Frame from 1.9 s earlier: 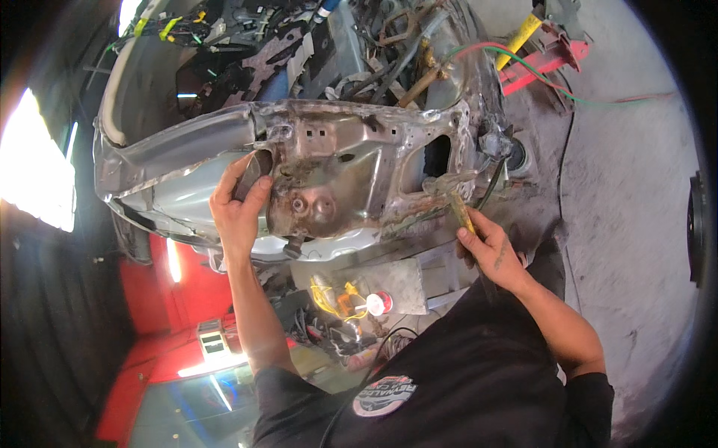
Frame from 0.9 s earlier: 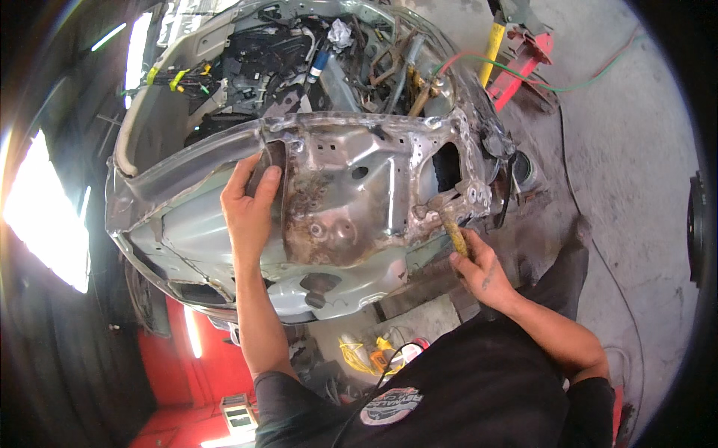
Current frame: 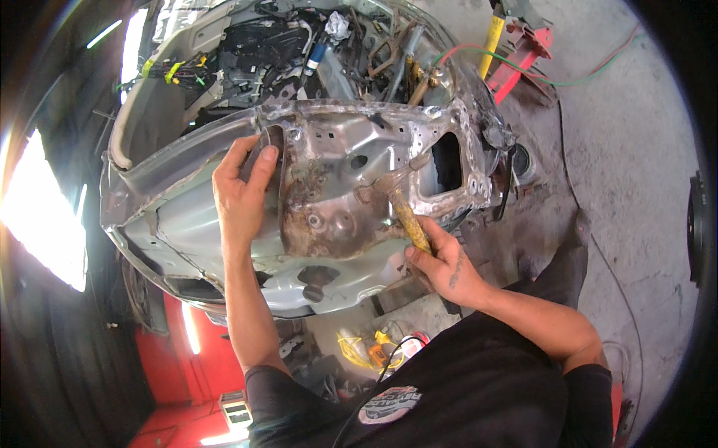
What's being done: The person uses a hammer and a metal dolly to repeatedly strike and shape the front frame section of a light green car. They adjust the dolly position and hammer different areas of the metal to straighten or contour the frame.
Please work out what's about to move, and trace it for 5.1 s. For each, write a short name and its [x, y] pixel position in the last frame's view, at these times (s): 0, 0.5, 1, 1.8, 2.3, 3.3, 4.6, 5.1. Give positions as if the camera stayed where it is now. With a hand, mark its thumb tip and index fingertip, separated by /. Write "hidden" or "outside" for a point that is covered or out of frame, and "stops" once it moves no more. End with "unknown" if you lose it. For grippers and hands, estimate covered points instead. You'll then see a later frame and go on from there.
body hammer with worn yellow handle: [409, 222] [394, 217] [397, 214] [396, 202] [410, 214] [414, 209] [331, 170] [323, 179]
left hand: [272, 148]/[267, 142] [271, 148]/[268, 143] [273, 150]/[270, 143] [276, 149]/[276, 146] [264, 154]/[264, 142] [289, 157]/[258, 141] [257, 137]/[260, 143] [262, 139]/[261, 145]
right hand: [411, 254]/[405, 226] [398, 244]/[394, 223] [401, 245]/[396, 221] [392, 226]/[386, 208] [402, 239]/[406, 215] [413, 243]/[414, 207] [316, 189]/[322, 196] [307, 194]/[311, 198]

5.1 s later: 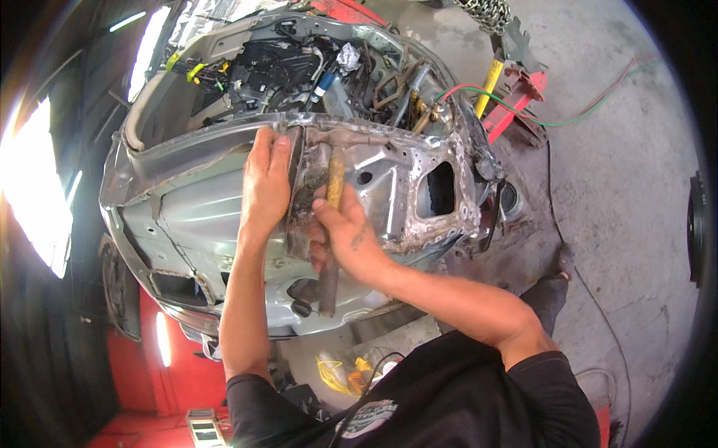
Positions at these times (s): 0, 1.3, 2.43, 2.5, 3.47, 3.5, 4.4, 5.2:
body hammer with worn yellow handle: [335, 185] [382, 173] [349, 182] [347, 187] [344, 187] [340, 189] [337, 193] [361, 177]
left hand: [287, 140]/[282, 147] [278, 148]/[280, 150] [281, 150]/[285, 159] [276, 151]/[280, 161] [280, 149]/[284, 159] [281, 146]/[284, 156] [280, 149]/[283, 159] [290, 148]/[288, 153]
right hand: [320, 195]/[321, 202] [375, 192]/[372, 200] [390, 166]/[372, 179] [341, 196]/[334, 209] [350, 193]/[348, 196] [330, 201]/[331, 201] [318, 211]/[320, 214] [349, 203]/[351, 207]

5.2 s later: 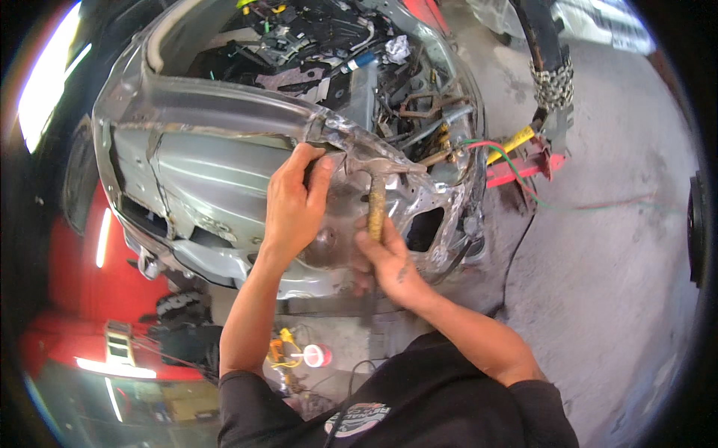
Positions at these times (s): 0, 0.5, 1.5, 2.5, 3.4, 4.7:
body hammer with worn yellow handle: [376, 209] [470, 218] [428, 131] [390, 108] [339, 139] [367, 136]
steel dolly block: [319, 167] [328, 250] [378, 181] [385, 195] [366, 204] [387, 193]
left hand: [327, 159]/[321, 158] [314, 243]/[329, 232] [354, 157]/[376, 135] [363, 189]/[379, 169] [345, 205]/[355, 185] [364, 183]/[378, 165]
right hand: [356, 231]/[353, 229] [463, 240]/[460, 234] [441, 180]/[432, 117] [438, 123]/[365, 96] [369, 145]/[337, 127] [400, 147]/[361, 121]

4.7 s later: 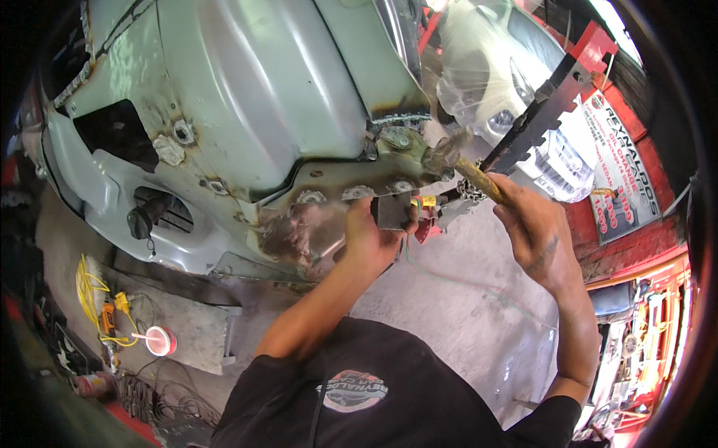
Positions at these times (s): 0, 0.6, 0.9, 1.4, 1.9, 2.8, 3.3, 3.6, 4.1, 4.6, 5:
body hammer with worn yellow handle: [480, 181] [482, 191] [512, 178] [484, 192] [487, 198] [506, 182] [483, 196] [481, 204] [477, 197] [483, 200] [468, 207]
steel dolly block: [393, 212] [391, 219] [383, 230] [381, 228] [378, 233] [373, 229] [375, 226] [375, 228] [373, 228] stops
left hand: [371, 188]/[400, 183] [376, 192]/[397, 186] [367, 210]/[385, 198] [363, 208]/[384, 196] [345, 203]/[381, 198] [353, 200]/[381, 193] [359, 202]/[385, 194] [355, 208]/[381, 197] [356, 202]/[381, 192] [348, 197]/[375, 192] [349, 196]/[377, 192]
right hand: [502, 211]/[496, 174] [495, 223]/[488, 178] [514, 219]/[505, 168] [500, 225]/[491, 177] [501, 230]/[494, 182] [512, 221]/[508, 171] [501, 229]/[495, 179] [492, 237]/[491, 187] [496, 230]/[490, 182] [496, 233]/[492, 184] [484, 246]/[480, 198]

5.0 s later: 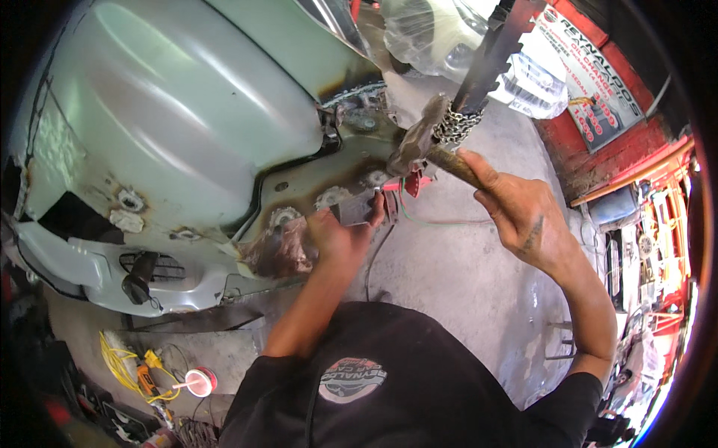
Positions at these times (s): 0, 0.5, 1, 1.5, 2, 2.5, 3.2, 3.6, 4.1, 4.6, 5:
body hammer with worn yellow handle: [454, 166] [434, 169] [472, 104] [428, 149] [372, 178] [373, 162] [355, 183] [456, 114] [461, 157] [451, 181] [452, 214]
steel dolly block: [356, 209] [359, 207] [352, 204] [348, 216] [346, 221] [347, 218] [343, 216] [334, 212] [327, 212] [319, 200] [339, 238]
left hand: [325, 187]/[353, 173] [331, 184]/[360, 171] [325, 185]/[351, 168] [317, 201]/[348, 188] [310, 210]/[348, 193] [317, 204]/[347, 187] [315, 200]/[342, 186] [308, 197]/[332, 182] [302, 190]/[331, 174] [295, 181]/[324, 167] [319, 227]/[339, 216]
right hand: [482, 203]/[464, 154] [461, 207]/[438, 159] [498, 157]/[487, 90] [464, 181]/[437, 127] [429, 212]/[390, 141] [429, 199]/[391, 133] [412, 211]/[367, 163] [500, 167]/[472, 100] [495, 193]/[479, 141] [473, 217]/[467, 174] [455, 236]/[433, 226]

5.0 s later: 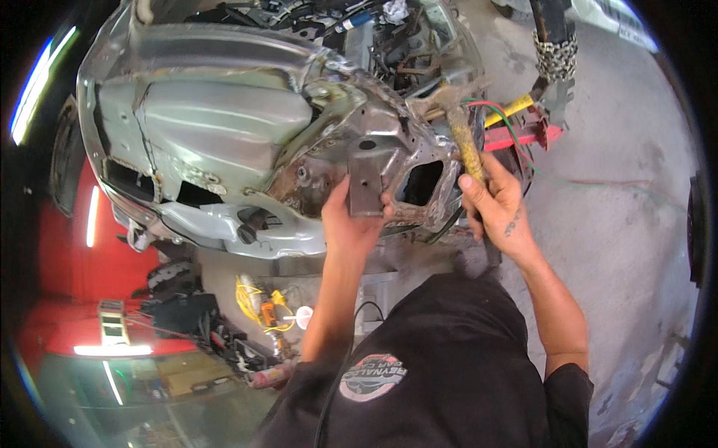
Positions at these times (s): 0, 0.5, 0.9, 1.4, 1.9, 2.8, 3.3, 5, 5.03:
body hammer with worn yellow handle: [468, 151] [430, 193] [413, 202] [421, 189] [419, 172] [402, 150] [399, 146] [412, 146] [424, 142]
steel dolly block: [366, 186] [306, 155] [319, 132] [327, 124] stops
left hand: [341, 177]/[365, 167] [320, 159]/[290, 129] [331, 135]/[314, 107] [338, 125]/[319, 104] [331, 118]/[317, 104] [327, 123]/[310, 111] [338, 122]/[317, 108] stops
right hand: [465, 176]/[456, 167] [431, 210]/[423, 214] [423, 217]/[405, 217] [433, 206]/[413, 210] [426, 185]/[413, 197] [408, 163]/[400, 182] [405, 153]/[388, 168] [409, 158]/[398, 163] [419, 151]/[406, 156]

